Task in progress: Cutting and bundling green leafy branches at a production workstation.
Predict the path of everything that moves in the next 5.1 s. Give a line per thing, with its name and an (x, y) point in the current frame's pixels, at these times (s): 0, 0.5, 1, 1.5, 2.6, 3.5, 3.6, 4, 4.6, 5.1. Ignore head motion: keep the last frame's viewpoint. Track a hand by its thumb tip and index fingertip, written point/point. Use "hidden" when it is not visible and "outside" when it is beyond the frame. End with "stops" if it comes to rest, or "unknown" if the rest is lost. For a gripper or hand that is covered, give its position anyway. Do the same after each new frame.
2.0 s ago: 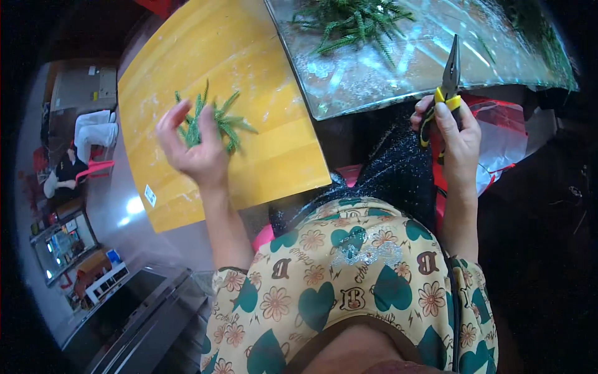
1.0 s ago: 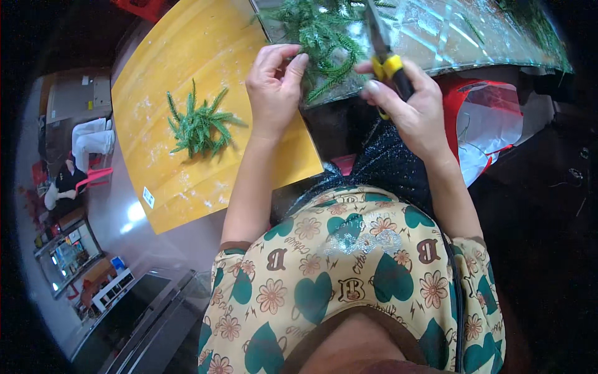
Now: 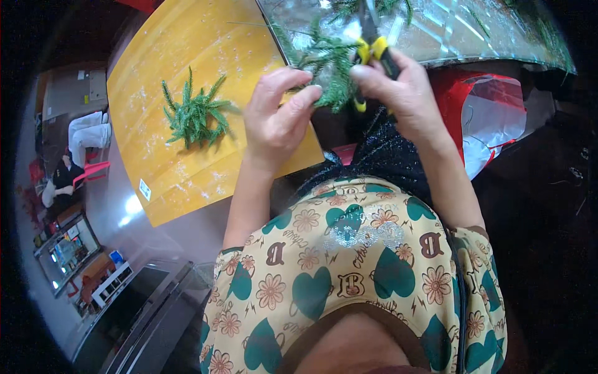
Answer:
yellow and black needle-nose pliers: (371, 45) (375, 63) (368, 74) (326, 97) (345, 77) (349, 65) (361, 55) (357, 93) (331, 100) (325, 95)
green leafy sprig: (332, 67) (338, 81) (326, 91) (310, 84) (317, 106) (327, 99) (309, 91) (290, 88) (306, 82) (299, 74)
left hand: (311, 99)/(318, 90) (303, 80)/(300, 73) (311, 85)/(303, 81) (307, 92)/(309, 84) (304, 101)/(295, 94) (317, 108)/(332, 117) (299, 108)/(315, 110) (285, 108)/(294, 99) (319, 116)/(315, 110) (314, 107)/(303, 110)
right hand: (356, 73)/(355, 55) (352, 100)/(361, 81) (342, 110)/(349, 85) (331, 113)/(328, 90) (336, 109)/(346, 82) (352, 78)/(345, 58) (362, 86)/(356, 62) (381, 107)/(365, 87) (359, 108)/(346, 95) (346, 104)/(334, 73)

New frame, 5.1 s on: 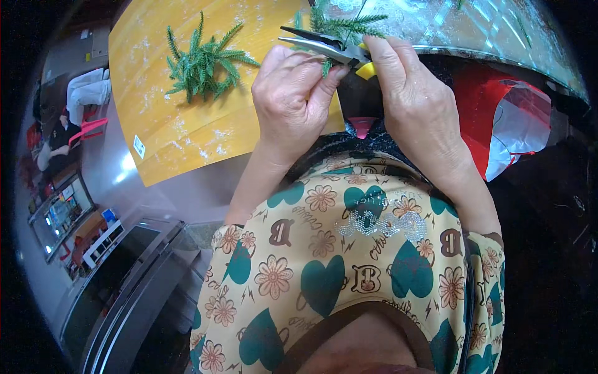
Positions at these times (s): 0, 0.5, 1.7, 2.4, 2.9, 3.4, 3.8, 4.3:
yellow and black needle-nose pliers: (360, 58) (318, 44) (514, 47) (501, 60) (468, 34) (406, 40) (431, 43) (441, 44)
green leafy sprig: (332, 30) (279, 19) (193, 55) hidden hidden hidden hidden hidden
green leafy sprig: hidden hidden hidden outside outside (347, 8) (347, 16) (387, 41)
left hand: (344, 69)/(330, 71) (303, 55)/(289, 60) (200, 75)/(194, 75) outside outside (359, 25)/(343, 17) (343, 50)/(336, 37) (354, 62)/(337, 44)
right hand: (382, 73)/(376, 35) (343, 48)/(323, 19) (505, 55)/(498, 34) (488, 71)/(481, 44) (458, 45)/(445, 22) (395, 60)/(386, 42) (414, 62)/(407, 40) (421, 63)/(415, 34)

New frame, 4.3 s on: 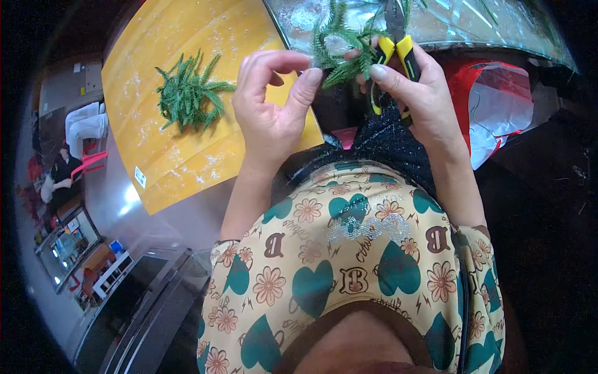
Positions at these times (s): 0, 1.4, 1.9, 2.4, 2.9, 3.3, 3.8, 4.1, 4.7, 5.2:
yellow and black needle-nose pliers: (395, 42) (367, 75) (352, 80) (346, 79) (334, 69) (329, 63) (382, 41) (474, 37) (437, 1) (396, 11)
green leafy sprig: (344, 50) (292, 48) (305, 69) (305, 64) (292, 55) (291, 50) (258, 55) (117, 106) hidden hidden
left hand: (317, 76)/(300, 63) (298, 79)/(275, 68) (319, 91)/(289, 79) (309, 95)/(292, 85) (304, 84)/(283, 78) (304, 74)/(277, 71) (263, 86)/(233, 78) (131, 113)/(122, 112) (162, 98)/(150, 82) (316, 52)/(330, 46)
right hand: (377, 65)/(371, 38) (386, 91)/(370, 60) (371, 91)/(353, 58) (363, 100)/(348, 63) (349, 82)/(335, 52) (338, 77)/(332, 51) (372, 56)/(358, 51) (461, 45)/(448, 26) (432, 12)/outside (390, 29)/(394, 10)

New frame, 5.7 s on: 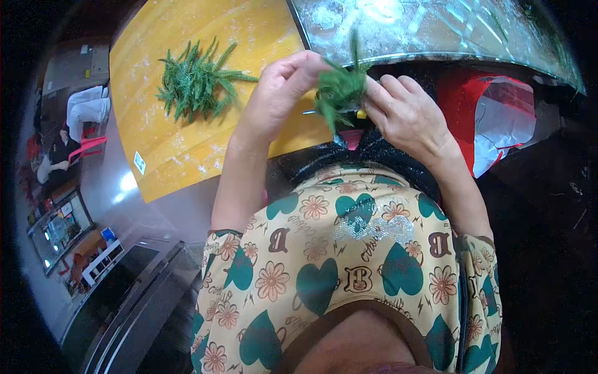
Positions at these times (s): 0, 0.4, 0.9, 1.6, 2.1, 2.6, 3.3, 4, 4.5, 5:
yellow and black needle-nose pliers: (358, 113) (372, 110) (391, 77) (365, 77) (364, 82) (352, 64) outside (386, 10) (357, 91) (383, 66)
green leafy sprig: (340, 88) (334, 67) (315, 49) (328, 60) (334, 61) (321, 45) (122, 78) hidden hidden hidden
green leafy sprig: hidden hidden hidden hidden hidden hidden outside outside (334, 34) (296, 44)
left hand: (316, 61)/(335, 70) (295, 62)/(308, 64) (304, 73)/(303, 56) (341, 94)/(331, 81) (345, 101)/(338, 90) (341, 84)/(330, 74) (144, 93)/(137, 83) (164, 100)/(152, 85) (319, 58)/(337, 55) (308, 72)/(311, 60)
right hand: (376, 113)/(368, 100) (394, 108)/(379, 92) (402, 94)/(387, 58) (389, 91)/(376, 56) (382, 98)/(374, 62) (370, 70)/(360, 46) outside (401, 15)/(394, 3) (363, 99)/(349, 77) (398, 80)/(381, 48)

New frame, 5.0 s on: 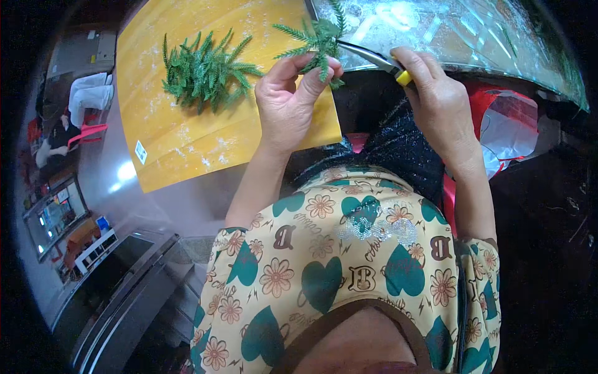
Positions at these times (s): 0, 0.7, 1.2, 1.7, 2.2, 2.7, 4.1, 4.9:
yellow and black needle-nose pliers: (399, 72) (372, 74) (372, 61) (452, 11) (498, 31) (515, 39) stops
green leafy sprig: (320, 41) (346, 55) (356, 39) (319, 33) (159, 79) hidden hidden hidden
left hand: (327, 71)/(330, 59) (350, 93)/(348, 77) (352, 76)/(352, 64) (293, 54)/(305, 56) (189, 87)/(162, 92) (221, 88)/(182, 78) outside (371, 27)/(379, 10)
right hand: (410, 87)/(398, 54) (396, 90)/(377, 52) (386, 71)/(379, 48) (442, 24)/(450, 17) (496, 31)/(500, 26) (471, 12)/outside unknown

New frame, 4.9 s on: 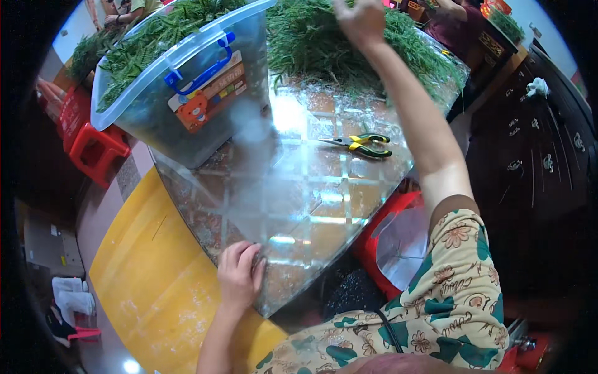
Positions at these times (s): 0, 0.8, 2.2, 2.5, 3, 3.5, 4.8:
large bunch of green branches: (327, 33) (323, 41) (206, 233) (174, 301) (181, 301) (175, 285) (177, 363)
left hand: (259, 259)/(255, 246) (258, 259)/(254, 252) (295, 335)/(290, 327) (285, 347)/(280, 340) (173, 349)/(164, 345) (116, 294)/(103, 285) (285, 340)/(277, 333)
right hand: outside (352, 51)/(350, 35) (97, 258)/(71, 205) (181, 292)/(143, 285) (251, 281)/(210, 277) (239, 205)/(203, 214) (287, 335)/(277, 328)

